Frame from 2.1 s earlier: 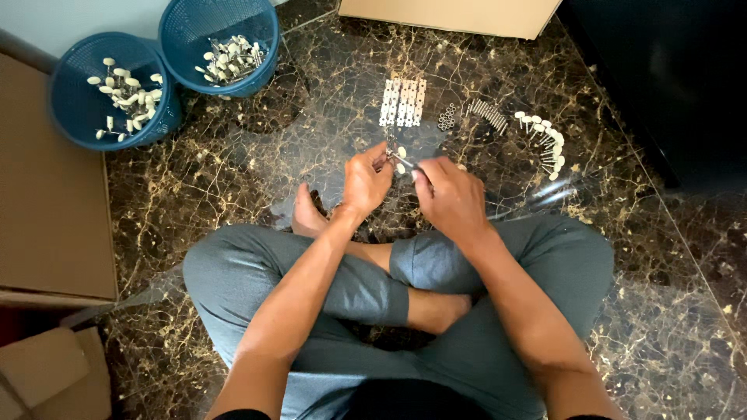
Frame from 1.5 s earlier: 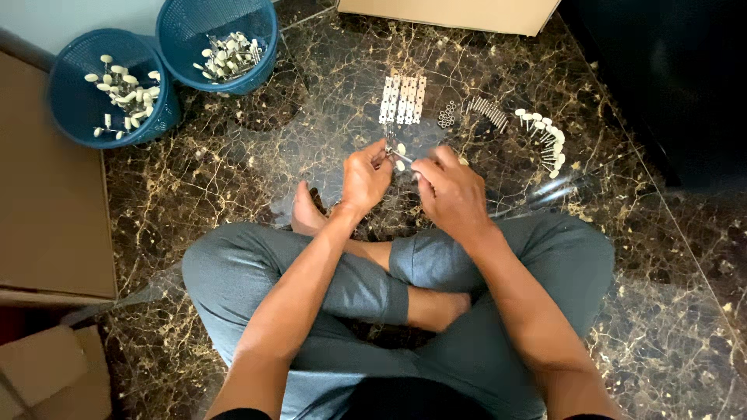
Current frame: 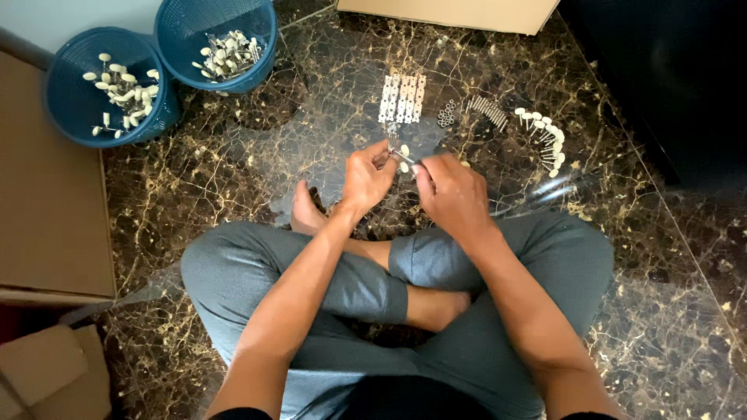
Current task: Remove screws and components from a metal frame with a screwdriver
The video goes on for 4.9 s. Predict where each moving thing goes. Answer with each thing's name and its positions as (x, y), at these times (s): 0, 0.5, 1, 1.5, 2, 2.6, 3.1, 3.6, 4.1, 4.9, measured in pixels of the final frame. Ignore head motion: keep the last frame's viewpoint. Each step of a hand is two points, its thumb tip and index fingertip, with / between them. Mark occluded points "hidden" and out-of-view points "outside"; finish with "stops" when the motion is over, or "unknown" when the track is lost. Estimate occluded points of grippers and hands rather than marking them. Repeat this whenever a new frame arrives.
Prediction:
black-handled screwdriver: (412, 165) (411, 164) (412, 164) (411, 163) (416, 166) (421, 168) (431, 146) (415, 171) (416, 168) (469, 104)
metal guitar tuner frame: (392, 147) (391, 147) (392, 147) (393, 148) (392, 149) (392, 149) (397, 155) (404, 161) (405, 165) (408, 172)
tuning peg with white knob: (403, 150) (402, 151) (402, 151) (403, 153) (404, 154) (405, 154) (409, 158) hidden hidden (418, 177)
left hand: (392, 158)/(392, 141) (395, 158)/(392, 142) (394, 160)/(391, 144) (394, 158)/(391, 144) (395, 161)/(398, 146) (394, 161)/(398, 146) (401, 162)/(402, 149) (413, 173)/(412, 157) (412, 179)/(413, 163) (407, 185)/(413, 170)
right hand: (414, 171)/(422, 170) (416, 174)/(418, 164) (418, 170)/(419, 161) (424, 172)/(412, 168) (426, 170)/(417, 166) (427, 171)/(417, 162) (428, 155)/(423, 138) (414, 166)/(409, 159) (412, 168)/(409, 162) (452, 120)/(456, 118)

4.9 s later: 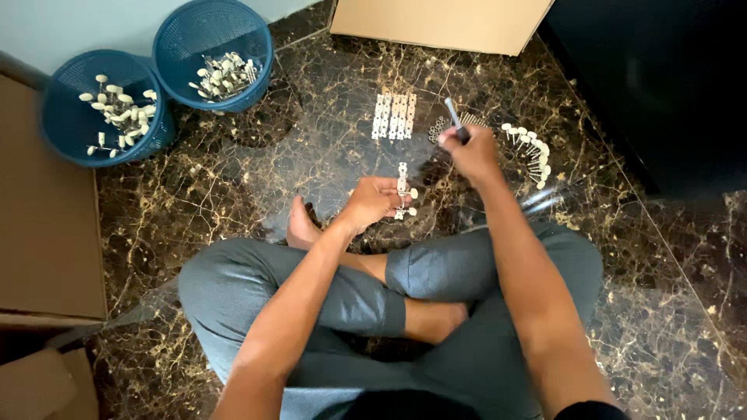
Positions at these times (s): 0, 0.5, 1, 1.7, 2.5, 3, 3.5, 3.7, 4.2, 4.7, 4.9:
black-handled screwdriver: (458, 124) (459, 121) (460, 121) (467, 117) (436, 160) (449, 143) (497, 116) (473, 121) (472, 118) (468, 134) (470, 132)
metal guitar tuner frame: (402, 189) (402, 188) (402, 189) (401, 182) (398, 177) stops
tuning peg with white knob: (411, 194) (411, 191) (412, 193) (411, 185) (409, 178) stops
left hand: (401, 202)/(406, 187) (405, 199)/(408, 186) (407, 201)/(410, 186) (403, 193)/(408, 178) (404, 187)/(409, 167) (404, 186)/(409, 161) stops
right hand: (442, 139)/(446, 137) (449, 133)/(455, 139) (453, 130)/(453, 141) (460, 126)/(456, 138) (408, 178)/(405, 173) (427, 163)/(429, 161) (496, 133)/(491, 132) (470, 138)/(471, 136) (472, 130)/(476, 129) (465, 147)/(467, 161) (468, 142)/(467, 157)

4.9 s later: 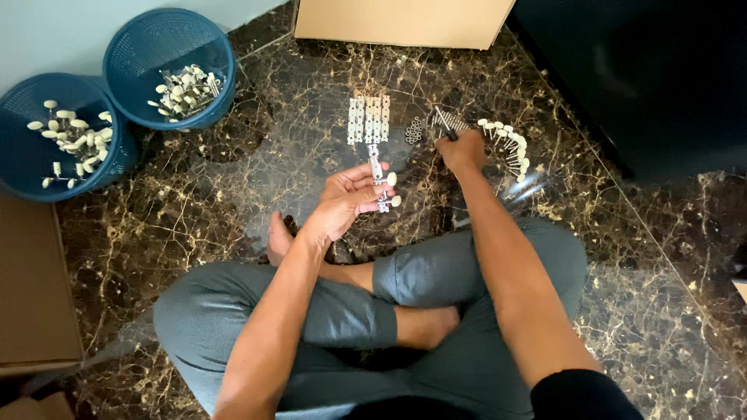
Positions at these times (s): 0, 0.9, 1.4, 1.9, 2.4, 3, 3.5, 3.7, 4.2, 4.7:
black-handled screwdriver: (447, 128) (450, 121) (429, 135) (419, 160) (412, 168) (414, 171) (569, 103) (568, 143) (557, 156) (552, 154)
tuning peg with white knob: (389, 180) (389, 179) (389, 178) (392, 183) (387, 179) (386, 176) (532, 118) (538, 163) (527, 174) (522, 176)
right hand: (446, 139)/(446, 154) (448, 132)/(453, 146) (406, 148)/(408, 162) (390, 182)/(389, 178) (386, 176)/(386, 169) (387, 176)/(384, 165) (530, 115)/(538, 110) (539, 168)/(543, 161) (539, 179)/(539, 174) (536, 177)/(540, 173)

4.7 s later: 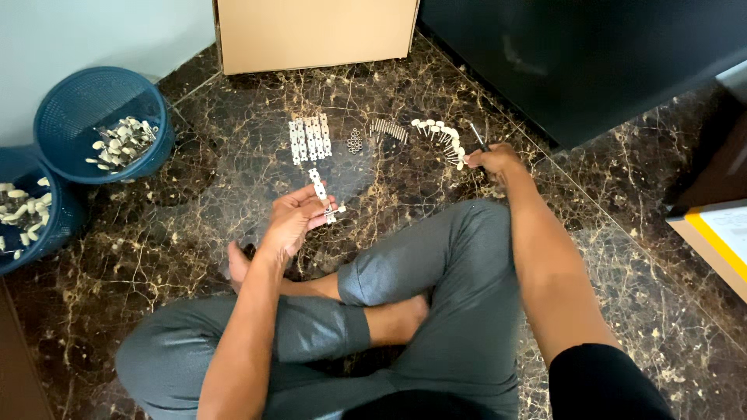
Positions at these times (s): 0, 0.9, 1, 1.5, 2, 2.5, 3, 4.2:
black-handled screwdriver: (481, 140) (425, 161) (385, 170) (350, 176) (359, 167) (340, 175) (319, 199) (322, 200)
metal guitar tuner frame: (322, 195) (311, 187) (310, 185) (313, 188) (316, 177) (294, 168) (285, 168) (296, 175)
left hand: (328, 203)/(324, 186) (321, 195)/(312, 175) (319, 193)/(309, 174) (318, 191)/(309, 172) (331, 202)/(322, 180) (314, 191)/(307, 176) stops
right hand: (472, 163)/(475, 159) (403, 154)/(403, 160) (365, 175)/(369, 180) (329, 198)/(328, 194) (336, 185)/(335, 183) (339, 185)/(342, 173) (323, 205)/(327, 199) (325, 206)/(331, 202)

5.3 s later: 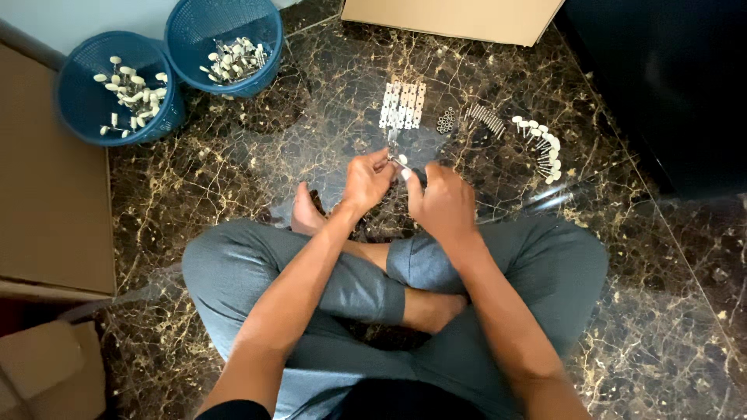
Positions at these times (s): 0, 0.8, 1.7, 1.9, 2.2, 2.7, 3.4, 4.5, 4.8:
right hand: (410, 179)/(426, 176) (410, 178)/(412, 174) (414, 173)/(423, 179) (408, 178)/(408, 175) (410, 175)/(419, 174) (408, 171)/(420, 179) (408, 176)/(415, 175) (411, 182)/(408, 172) (410, 174)/(419, 176)

